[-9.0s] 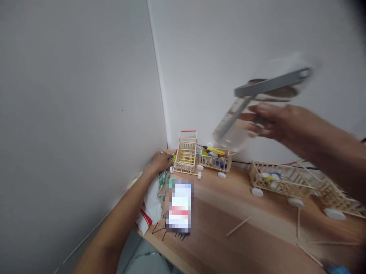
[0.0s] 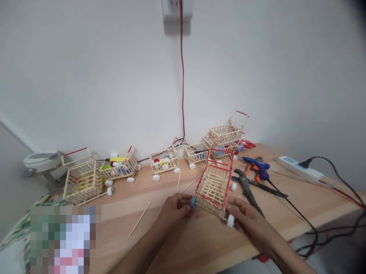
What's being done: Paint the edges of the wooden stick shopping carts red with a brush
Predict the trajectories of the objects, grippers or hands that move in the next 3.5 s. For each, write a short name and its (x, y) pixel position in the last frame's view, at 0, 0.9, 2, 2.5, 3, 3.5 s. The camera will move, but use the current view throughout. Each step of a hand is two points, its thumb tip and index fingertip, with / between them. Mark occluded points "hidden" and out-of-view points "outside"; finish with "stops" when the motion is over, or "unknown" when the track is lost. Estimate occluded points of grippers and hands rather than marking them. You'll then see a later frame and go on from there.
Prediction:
red-edged wooden stick shopping cart: (214, 189) (218, 189) (216, 189) (221, 192) (221, 190) (299, 143)
left hand: (190, 211)/(195, 200) (195, 211)/(200, 200) (203, 220)/(205, 203) (205, 223)/(207, 208) (206, 224)/(206, 208) (201, 215)/(199, 208)
right hand: (225, 203)/(220, 206) (231, 199)/(228, 206) (233, 209)/(223, 198) (229, 219)/(230, 209) (234, 217)/(233, 206) (303, 164)/(311, 164)

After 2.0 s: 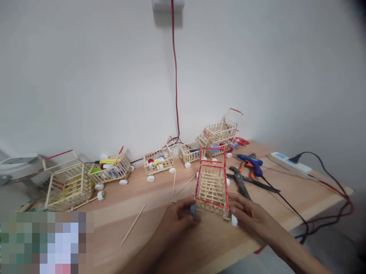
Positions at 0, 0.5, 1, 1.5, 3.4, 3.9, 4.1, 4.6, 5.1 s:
red-edged wooden stick shopping cart: (212, 187) (217, 190) (217, 188) (291, 138) (273, 132) (276, 128) (278, 126) (275, 138) (209, 192)
left hand: (199, 221)/(201, 204) (202, 225)/(203, 208) (203, 226)/(203, 209) (198, 217)/(195, 209) unknown
right hand: (229, 208)/(219, 197) (226, 219)/(226, 208) (230, 216)/(229, 205) (296, 160)/(303, 160) (283, 141)/(284, 140) unknown

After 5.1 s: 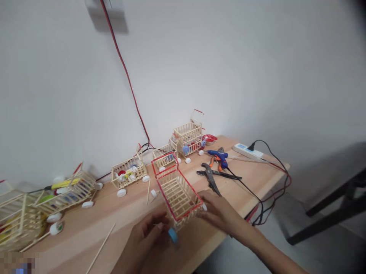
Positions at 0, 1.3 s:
red-edged wooden stick shopping cart: (178, 196) (170, 194)
left hand: (165, 222)/(168, 214) (150, 243)/(151, 230)
right hand: (196, 213)/(192, 202) (234, 161)/(238, 161)

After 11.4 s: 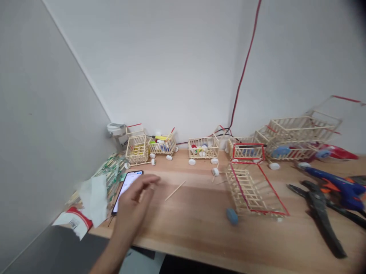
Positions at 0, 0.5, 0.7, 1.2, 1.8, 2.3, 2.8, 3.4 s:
red-edged wooden stick shopping cart: (256, 189) (256, 189) (256, 189) (256, 189) (252, 186) (252, 184) (274, 188) outside
left hand: (155, 184)/(159, 180) (125, 150)/(123, 149) (151, 158)/(147, 152) (204, 184)/(202, 179) (229, 204)/(227, 190) (236, 204)/(237, 190) (248, 206)/(248, 188) (254, 203)/(253, 194)

